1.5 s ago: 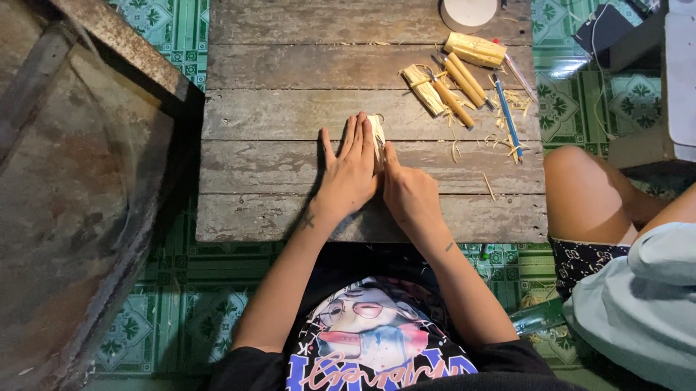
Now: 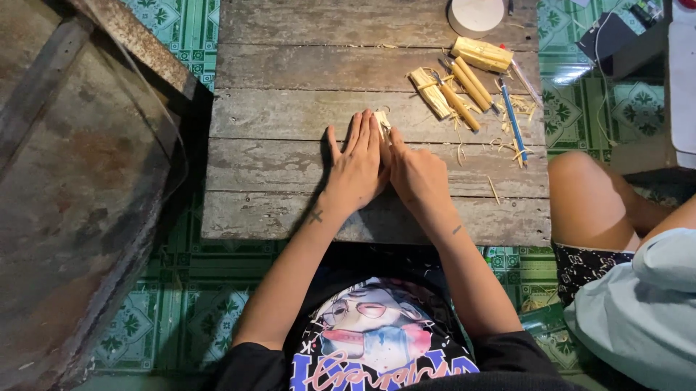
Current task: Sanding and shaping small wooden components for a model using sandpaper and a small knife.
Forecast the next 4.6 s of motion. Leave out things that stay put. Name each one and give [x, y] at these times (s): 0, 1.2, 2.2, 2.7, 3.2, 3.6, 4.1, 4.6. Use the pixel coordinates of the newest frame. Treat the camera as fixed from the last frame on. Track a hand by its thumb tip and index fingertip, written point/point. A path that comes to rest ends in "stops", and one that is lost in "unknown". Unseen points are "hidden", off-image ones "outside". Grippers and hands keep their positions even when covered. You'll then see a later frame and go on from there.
small pale wooden block: [383, 133] [377, 136] [363, 146] [370, 158] [370, 158] [377, 164] stops
wooden-handled carving knife: [387, 138] [379, 120] [454, 166] [433, 173] [431, 177] [413, 181] [399, 177] [398, 180]
left hand: [391, 167]/[371, 118] [373, 171]/[371, 120] [357, 161]/[356, 138] [361, 167]/[370, 150] [358, 174]/[363, 155] [399, 191]/[377, 168] [397, 188]/[368, 151] [393, 189]/[370, 152]
right hand: [391, 161]/[393, 128] [384, 136]/[380, 104] [455, 172]/[445, 155] [440, 181]/[434, 168] [438, 189]/[434, 173] [421, 191]/[415, 174] [407, 191]/[398, 168] [407, 192]/[402, 177]

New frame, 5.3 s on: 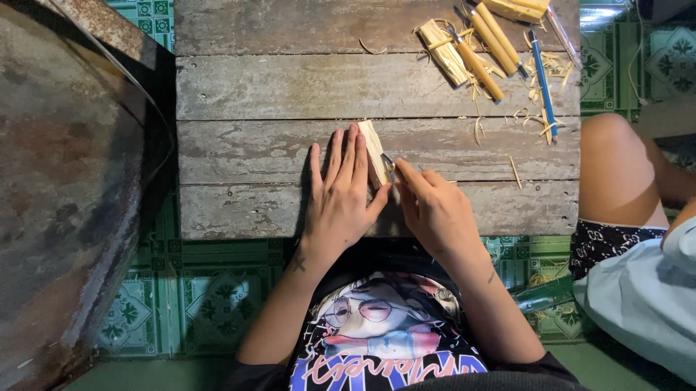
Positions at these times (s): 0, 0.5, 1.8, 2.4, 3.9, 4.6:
wooden-handled carving knife: [395, 172] [392, 170] [387, 163] [382, 155] [375, 140] [377, 125]
left hand: [390, 182]/[362, 134] [388, 182]/[362, 134] [384, 184]/[362, 134] [382, 188]/[360, 134] stops
right hand: [401, 186]/[397, 163] [398, 187]/[393, 161] [394, 187]/[391, 151] [392, 180]/[385, 142] [380, 159]/[374, 130] [377, 143]/[380, 111]

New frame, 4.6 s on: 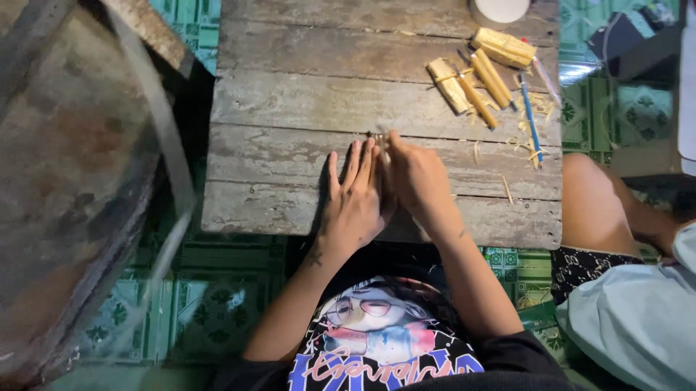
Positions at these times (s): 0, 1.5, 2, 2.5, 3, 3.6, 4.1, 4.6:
wooden-handled carving knife: [386, 142] [391, 171] [388, 167] [388, 161] [388, 157] [390, 151] [390, 149] hidden
left hand: [386, 202]/[376, 149] [392, 182]/[377, 146] [384, 176]/[376, 146] [375, 178]/[374, 144] [369, 185]/[374, 145] [373, 187]/[374, 145] [376, 186]/[372, 145] [391, 192]/[378, 149]
right hand: [385, 157]/[388, 132] [391, 187]/[394, 165] [389, 177]/[389, 159] [388, 176]/[390, 151] [387, 175]/[389, 147] [392, 161]/[386, 145] [390, 155]/[384, 143] [388, 141]/[385, 123]

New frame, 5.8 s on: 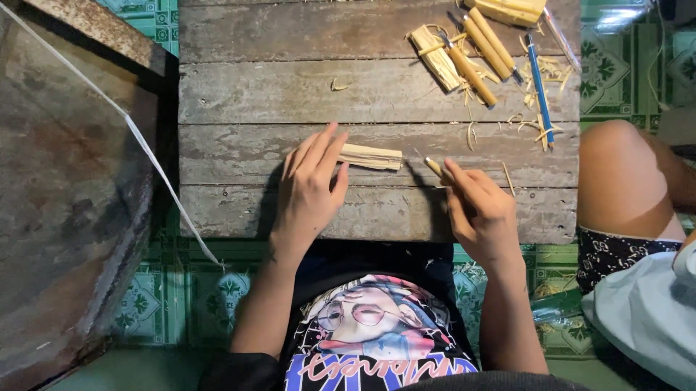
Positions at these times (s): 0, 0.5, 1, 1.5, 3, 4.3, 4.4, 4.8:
wooden-handled carving knife: [440, 173] [435, 180] [432, 181] [429, 176] [390, 189] [386, 183] stops
left hand: [347, 162]/[349, 134] [321, 164]/[301, 212] [327, 168]/[328, 130] [338, 164]/[350, 148] [388, 190]/[356, 135] [382, 192]/[357, 137] stops
right hand: [451, 188]/[443, 160] [444, 193]/[439, 166] [435, 191]/[432, 161] [441, 193]/[430, 163] [405, 208]/[392, 181] [395, 203]/[386, 176] stops

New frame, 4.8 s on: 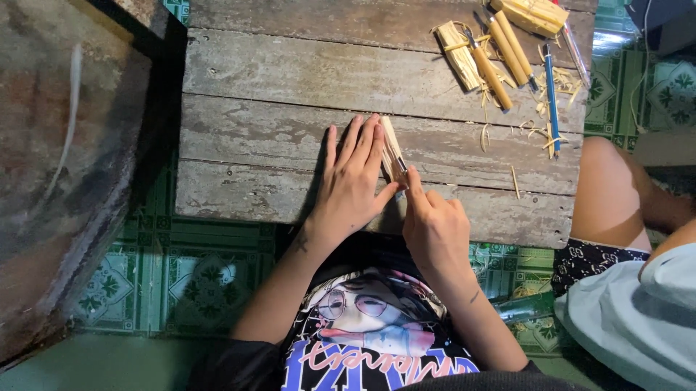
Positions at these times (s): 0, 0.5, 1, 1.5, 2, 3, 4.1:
wooden-handled carving knife: [406, 173] [406, 174] [407, 171] [405, 159] [404, 162] [399, 148] [434, 160]
right hand: [414, 197]/[409, 166] [413, 195]/[409, 166] [415, 194]/[411, 164] [413, 180]/[409, 148] [408, 185]/[407, 153] [405, 181]/[405, 138] [440, 179]/[439, 145]

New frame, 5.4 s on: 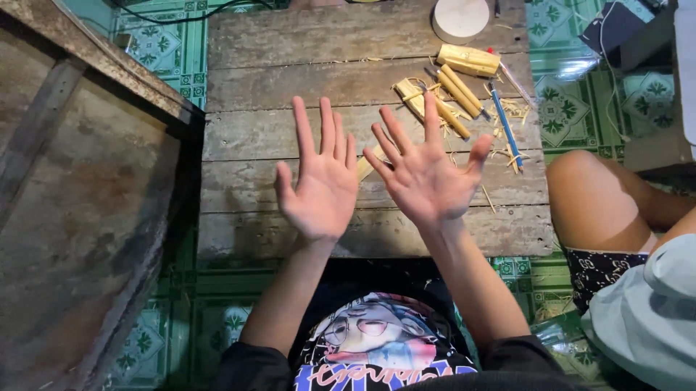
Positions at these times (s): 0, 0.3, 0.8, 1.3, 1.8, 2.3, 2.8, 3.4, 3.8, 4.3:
small pale wooden block: [367, 164] [367, 164] [367, 164] [367, 164] [367, 164] [340, 141] [324, 118] [330, 120] [343, 123] [342, 127]
wooden-handled carving knife: hidden [383, 167] [391, 167] [399, 168] [407, 168] [404, 153] [385, 108] [408, 87] [431, 75] [393, 76]
left hand: [284, 167]/[298, 102] [257, 172]/[298, 107] [444, 223]/[424, 167] [402, 179]/[373, 112] [355, 158]/[343, 127] [345, 153]/[342, 134] [338, 132]/[340, 101] [336, 134]/[343, 112] [360, 153]/[353, 108] [357, 160]/[358, 97]
right hand: [490, 135]/[426, 89] [481, 144]/[418, 100] [492, 132]/[435, 84] [495, 133]/[434, 86] [419, 159]/[401, 138] [409, 158]/[399, 153] [397, 121]/[371, 76] [410, 85]/[388, 65] [481, 60]/[413, 55] [392, 94]/[387, 70]

